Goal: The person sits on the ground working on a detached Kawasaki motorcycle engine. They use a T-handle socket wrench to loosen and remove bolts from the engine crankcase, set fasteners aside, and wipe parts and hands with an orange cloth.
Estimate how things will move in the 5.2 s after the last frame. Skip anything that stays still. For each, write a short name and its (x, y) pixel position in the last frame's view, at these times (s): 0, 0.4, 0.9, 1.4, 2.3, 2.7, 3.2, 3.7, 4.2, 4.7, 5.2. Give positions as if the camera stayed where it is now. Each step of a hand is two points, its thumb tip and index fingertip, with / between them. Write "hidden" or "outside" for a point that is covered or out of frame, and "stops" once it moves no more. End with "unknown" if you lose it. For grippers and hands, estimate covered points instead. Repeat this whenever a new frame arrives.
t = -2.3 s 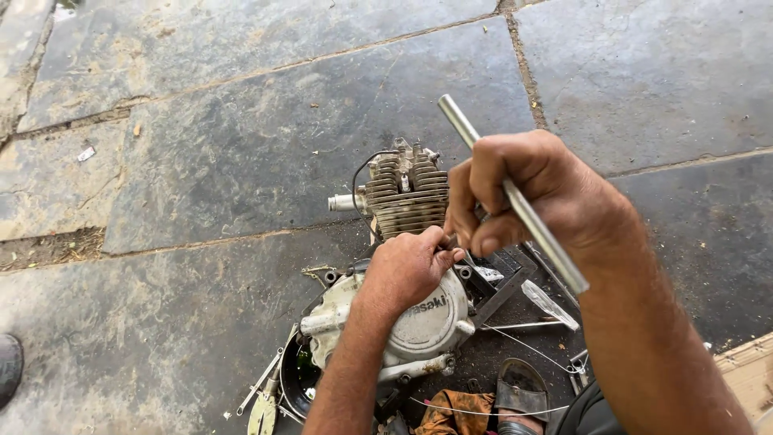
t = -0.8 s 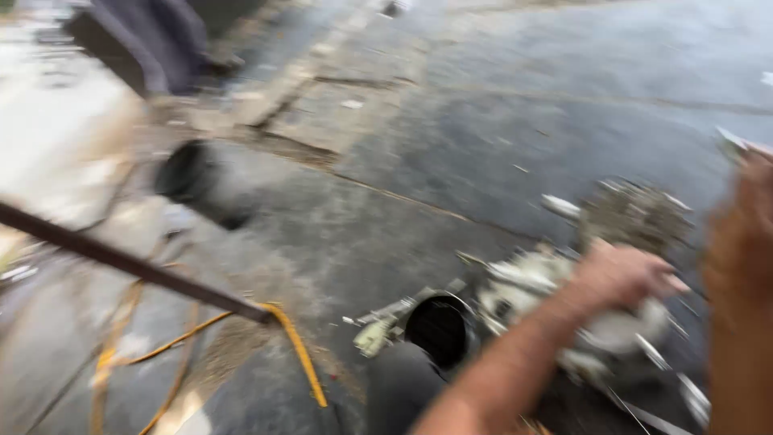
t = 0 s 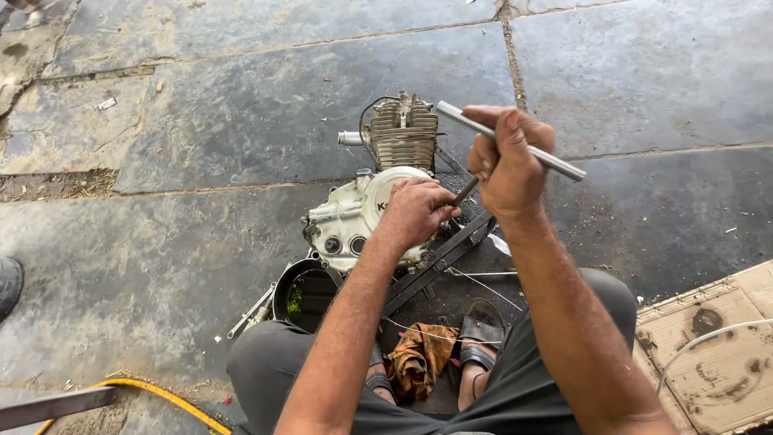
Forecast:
shorter steel T-handle socket wrench: (483, 172) (466, 181) (490, 168) (476, 159) (606, 229) (555, 281) (547, 294) (570, 279) stops
dark crankcase bolt: hidden hidden hidden hidden hidden hidden (452, 224) (455, 228) (520, 265) hidden hidden
left hand: (461, 217)/(455, 203) (459, 221)/(454, 203) (457, 218)/(451, 209) (468, 206)/(461, 191) (421, 206)/(390, 170) (429, 206)/(395, 171) (431, 207)/(396, 172) (430, 205)/(397, 170) (435, 203)/(403, 168) stops
right hand: (511, 113)/(468, 115) (452, 169)/(460, 195) (495, 129)/(483, 144) (453, 139)/(429, 137) (702, 209)/(659, 196) (591, 249)/(576, 257) (584, 265)/(584, 268) (442, 245)/(440, 236) (509, 268)/(512, 266) (572, 317)/(570, 312) (521, 347)/(524, 342)

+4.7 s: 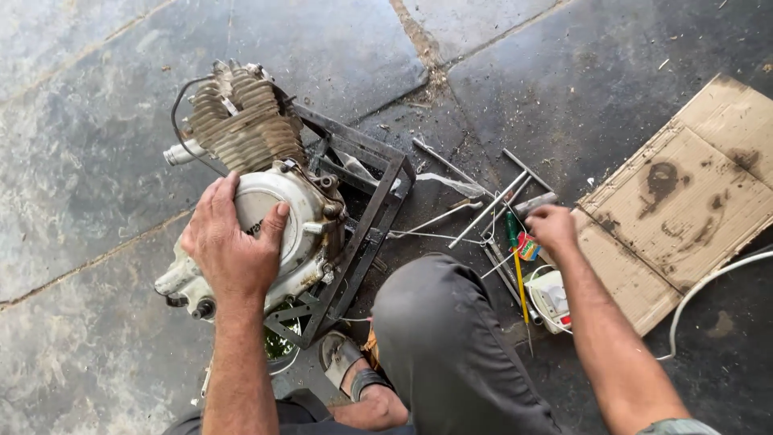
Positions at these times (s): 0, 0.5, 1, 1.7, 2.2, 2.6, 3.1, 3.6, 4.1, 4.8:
longer steel T-handle socket wrench: (466, 179) (466, 179) (466, 179) (461, 178) (526, 117) (490, 111) (418, 171) (465, 164) (436, 161) (431, 153)
left hand: (289, 203)/(232, 176) (287, 202)/(229, 173) (285, 201)/(227, 172) (286, 204)/(230, 175) (282, 199)/(226, 170) (280, 197)/(225, 167) (399, 193)/(393, 166) (413, 177)/(414, 166) (413, 183)/(414, 167) (407, 181)/(399, 177)
right hand: (529, 224)/(527, 219) (490, 273)/(493, 266) (494, 206)/(491, 199) (488, 193)/(492, 184) (488, 118)/(485, 116) (540, 55)/(513, 52) (428, 103)/(409, 105) (499, 54)/(510, 59) (491, 71)/(501, 75) (484, 38)/(503, 67)

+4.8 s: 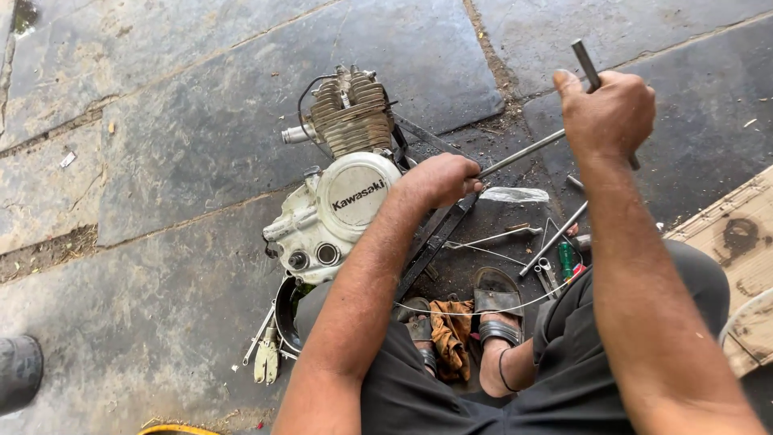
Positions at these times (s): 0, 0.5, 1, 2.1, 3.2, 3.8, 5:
left hand: (481, 189)/(472, 185) (485, 190)/(474, 188) (482, 194)/(471, 186) (487, 183)/(480, 179) (492, 189)/(478, 177) (492, 177)/(488, 172) (489, 185)/(479, 181)
right hand: (572, 76)/(585, 101) (603, 103)/(594, 119) (659, 99)/(605, 78) (665, 98)/(602, 70) (654, 90)/(590, 76) (551, 127)/(550, 123) (632, 119)/(585, 100)

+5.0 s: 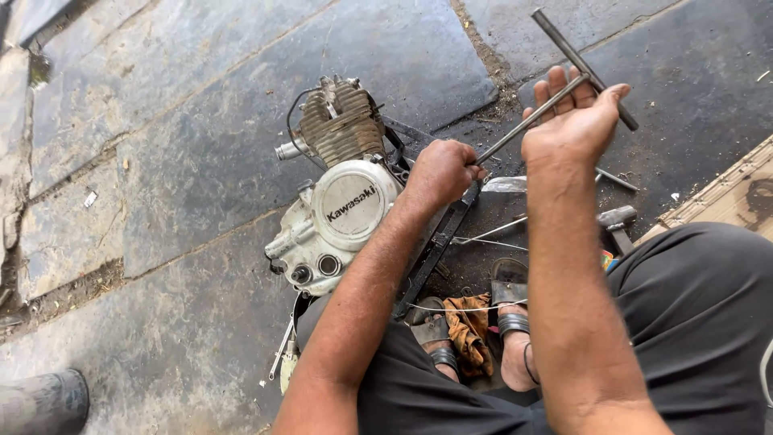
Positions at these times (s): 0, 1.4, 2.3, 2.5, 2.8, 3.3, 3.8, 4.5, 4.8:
left hand: (485, 171)/(476, 169) (489, 173)/(477, 168) (491, 165)/(488, 162) (489, 165)/(484, 161) (487, 165)/(481, 158) (408, 158)/(390, 149) (407, 159)/(386, 147) stops
right hand: (625, 87)/(574, 73) (636, 92)/(594, 88) (608, 83)/(578, 74) (605, 78)/(588, 60) (611, 55)/(590, 42) (612, 56)/(571, 70) (591, 61)/(566, 37) (609, 64)/(587, 60) (604, 66)/(572, 76)

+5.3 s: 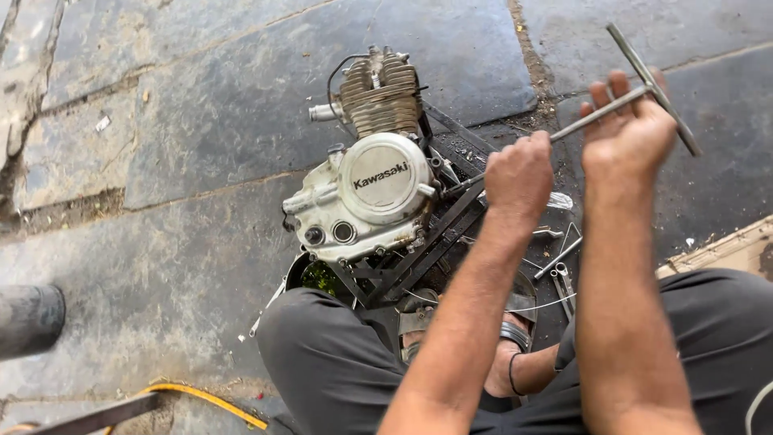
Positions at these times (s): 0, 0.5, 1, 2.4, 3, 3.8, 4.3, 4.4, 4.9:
longer steel T-handle socket wrench: (558, 135) (556, 136) (564, 137) (559, 143) (564, 144) (563, 144) (563, 143) (562, 146) (563, 166)
left hand: (538, 140)/(538, 149) (539, 142)/(541, 145) (561, 144)/(550, 149) (561, 149)/(555, 152) (569, 153)/(564, 136) (567, 154)/(557, 142) (562, 154)/(556, 143) (558, 156)/(553, 144) (544, 205)/(534, 203)
right hand: (643, 91)/(643, 74) (753, 97)/(703, 80) (653, 109)/(640, 107) (642, 123)/(623, 115) (703, 53)/(657, 82) (701, 67)/(649, 64) (682, 92)/(671, 71) (711, 107)/(678, 88) (689, 125)/(647, 125)

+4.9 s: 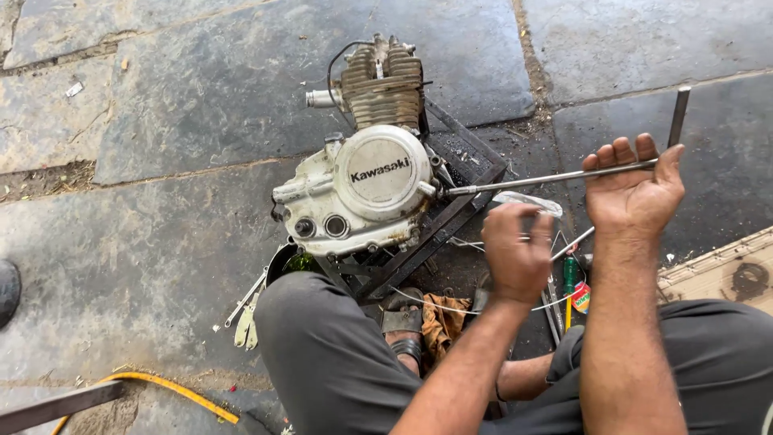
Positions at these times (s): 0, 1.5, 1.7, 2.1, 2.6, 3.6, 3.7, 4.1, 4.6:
longer steel T-handle socket wrench: (563, 176) (576, 177) (605, 181) (593, 213) (576, 221) (556, 215) stops
left hand: (544, 214)/(533, 211) (437, 202)/(446, 200) (438, 202)/(447, 201) (440, 201)/(446, 201) (440, 202)/(447, 201) (438, 203)/(443, 197) (438, 203)/(442, 198) (438, 204)/(445, 203) (442, 205)/(450, 206)
right hand: (688, 146)/(648, 142) (700, 153)/(662, 151) (726, 179)/(691, 170) (653, 251)/(634, 237) (623, 225)/(608, 220) (462, 193)/(454, 183) (463, 193)/(455, 183) (464, 189)/(460, 179) (467, 189)/(465, 178)

